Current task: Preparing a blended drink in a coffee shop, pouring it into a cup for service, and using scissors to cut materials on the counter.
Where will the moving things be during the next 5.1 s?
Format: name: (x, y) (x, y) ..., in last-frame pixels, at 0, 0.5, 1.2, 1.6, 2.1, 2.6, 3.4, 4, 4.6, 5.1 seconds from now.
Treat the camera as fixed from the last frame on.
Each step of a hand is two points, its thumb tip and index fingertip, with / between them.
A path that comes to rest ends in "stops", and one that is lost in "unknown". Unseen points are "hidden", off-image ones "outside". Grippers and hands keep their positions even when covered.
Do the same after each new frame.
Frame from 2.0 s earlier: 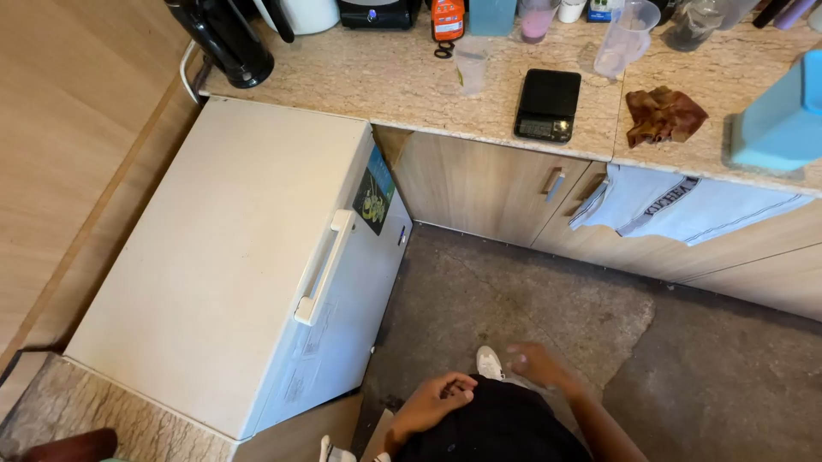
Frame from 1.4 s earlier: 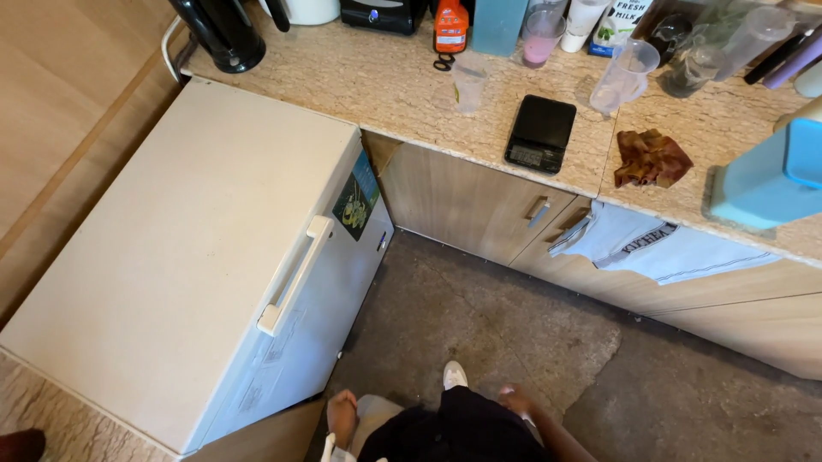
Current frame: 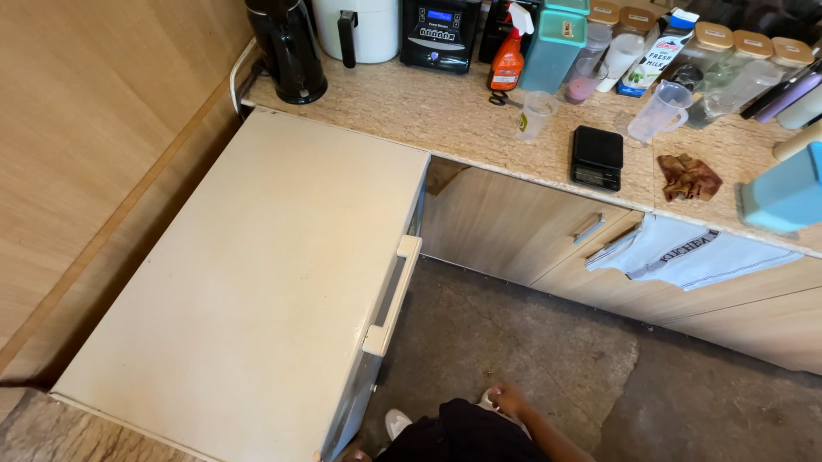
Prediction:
blue lidded plastic container: (786, 191) (786, 191) (786, 191) (786, 191) (786, 191) (786, 191) (786, 191) (786, 191) (814, 184) (677, 225)
right hand: (489, 394)/(489, 398) (519, 410)/(521, 416) (484, 377)/(501, 386) (477, 376)/(471, 379) (513, 316)/(508, 317) (568, 294)/(550, 277) (568, 139)/(565, 134) (724, 156)/(762, 157) outside (702, 202)/(780, 206)

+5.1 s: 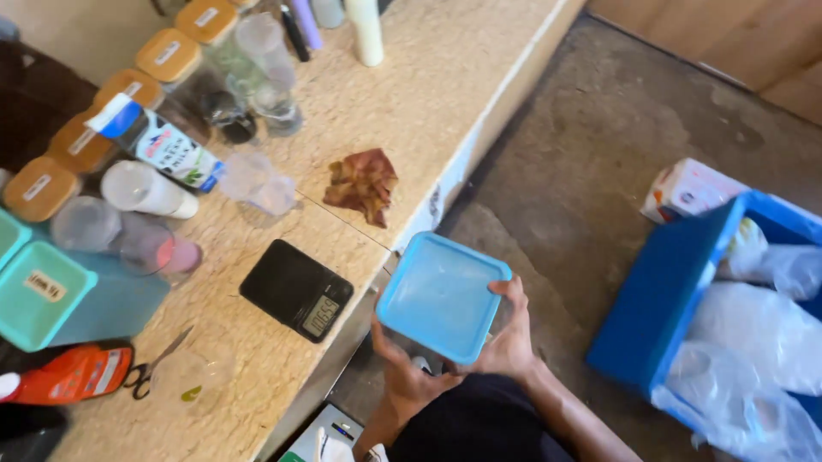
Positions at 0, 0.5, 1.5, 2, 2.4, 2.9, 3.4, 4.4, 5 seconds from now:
blue lidded plastic container: (441, 302) outside outside outside outside hidden hidden hidden hidden
left hand: (467, 364)/(375, 314) outside outside outside outside outside unknown
right hand: (450, 355)/(496, 287) outside outside outside outside unknown

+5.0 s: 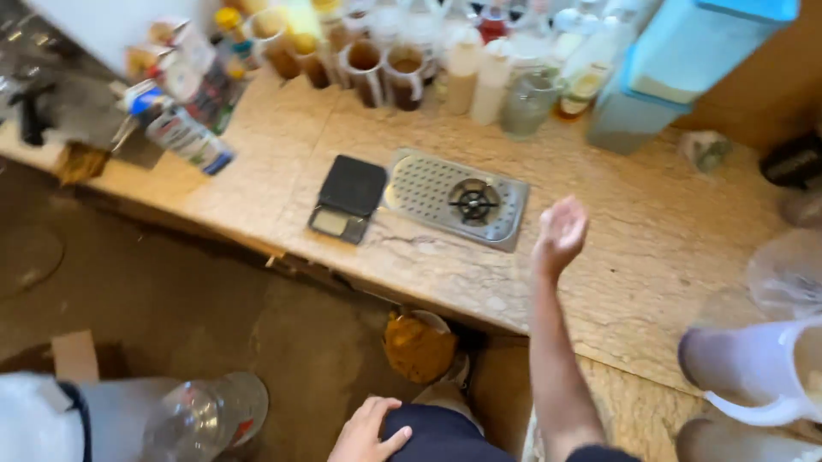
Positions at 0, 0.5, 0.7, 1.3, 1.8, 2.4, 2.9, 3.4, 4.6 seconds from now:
left hand: (409, 432)/(400, 404) outside outside outside outside unknown
right hand: (550, 210)/(571, 202) outside outside outside outside unknown

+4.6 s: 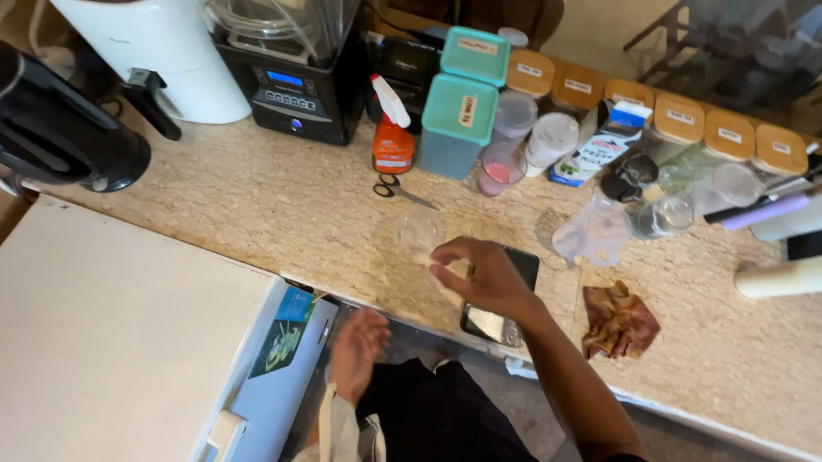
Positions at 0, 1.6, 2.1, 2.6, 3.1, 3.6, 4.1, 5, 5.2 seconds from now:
orange spray bottle: (393, 137) (133, 286) (127, 310) stops
clear plastic cup with logo: (419, 234) (419, 234) (419, 234) (415, 231) (390, 265) (384, 258) (372, 257) (385, 258) (382, 264)
crumpled brown cloth: (619, 321) (619, 321) (619, 321) (619, 321) (619, 321) (618, 316) (748, 353) (637, 331) (620, 327)
left hand: (360, 310)/(374, 313) (182, 284)/(208, 291) unknown
right hand: (432, 270)/(431, 261) (277, 275)/(285, 266) (393, 247)/(434, 191) (391, 232)/(438, 195) (405, 285)/(428, 237) (599, 339)/(638, 329) (734, 328)/(759, 344) (588, 318)/(608, 311) (456, 281)/(465, 266)

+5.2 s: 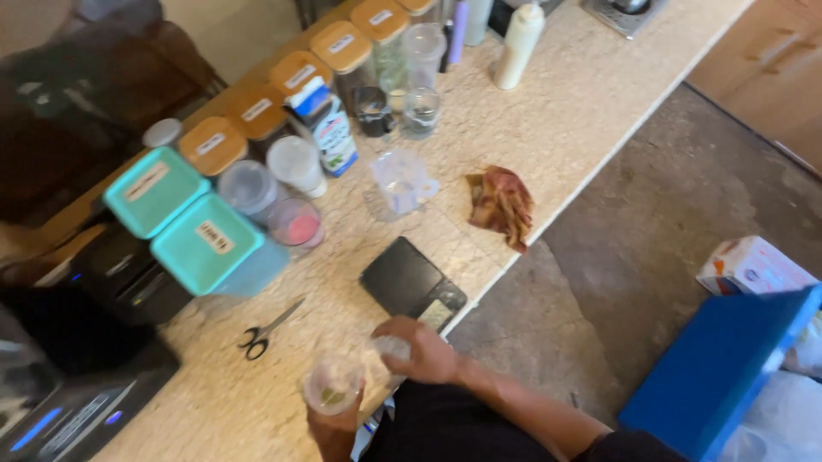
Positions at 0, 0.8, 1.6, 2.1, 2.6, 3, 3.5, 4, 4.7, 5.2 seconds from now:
clear plastic cup with logo: (333, 382) (271, 445) (243, 447) (258, 438) (256, 443) (255, 440) (260, 444) (285, 423) (280, 428) (280, 428)
clear blender jar: outside outside outside outside outside outside (39, 368) (461, 365) (442, 410) (512, 404)
black square blender lid: hidden hidden outside outside outside outside outside (413, 351) outside outside
left hand: (362, 383)/(313, 379) (292, 458)/outside outside/(225, 455) (283, 459)/(229, 448) (278, 461)/(225, 452) (281, 456)/(225, 452) outside/(233, 446) (310, 432)/(256, 424) outside/(410, 429) outside/(495, 419)
right hand: (384, 354)/(375, 337) outside outside outside unknown

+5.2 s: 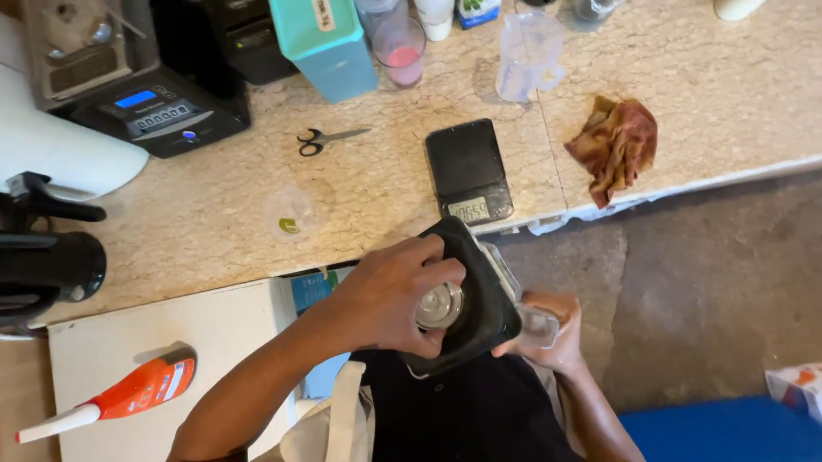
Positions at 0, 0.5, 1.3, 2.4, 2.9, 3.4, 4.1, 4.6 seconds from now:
clear plastic cup with logo: (292, 214) (292, 214) (292, 214) (292, 214) (288, 203) (306, 216) (359, 241) (371, 252)
clear blender jar: (485, 302) (490, 279) (473, 214) (484, 257) (391, 207) (380, 251) (293, 240) (253, 230)
black square blender lid: (443, 299) (421, 253) (180, 249) (209, 223) stops
left hand: (431, 331)/(458, 279) (420, 313)/(391, 238) (181, 266)/(176, 255) (272, 254)/(250, 245) (301, 234)/(243, 185) (313, 230)/(278, 191) (348, 258)/(323, 215) (361, 281)/(330, 224)
right hand: (488, 343)/(520, 325) (525, 337)/(545, 316) (510, 277)/(536, 266) (530, 311)/(559, 321) (392, 278)/(429, 285) (407, 292)/(448, 286) (345, 306)/(309, 246) (345, 295)/(267, 269)

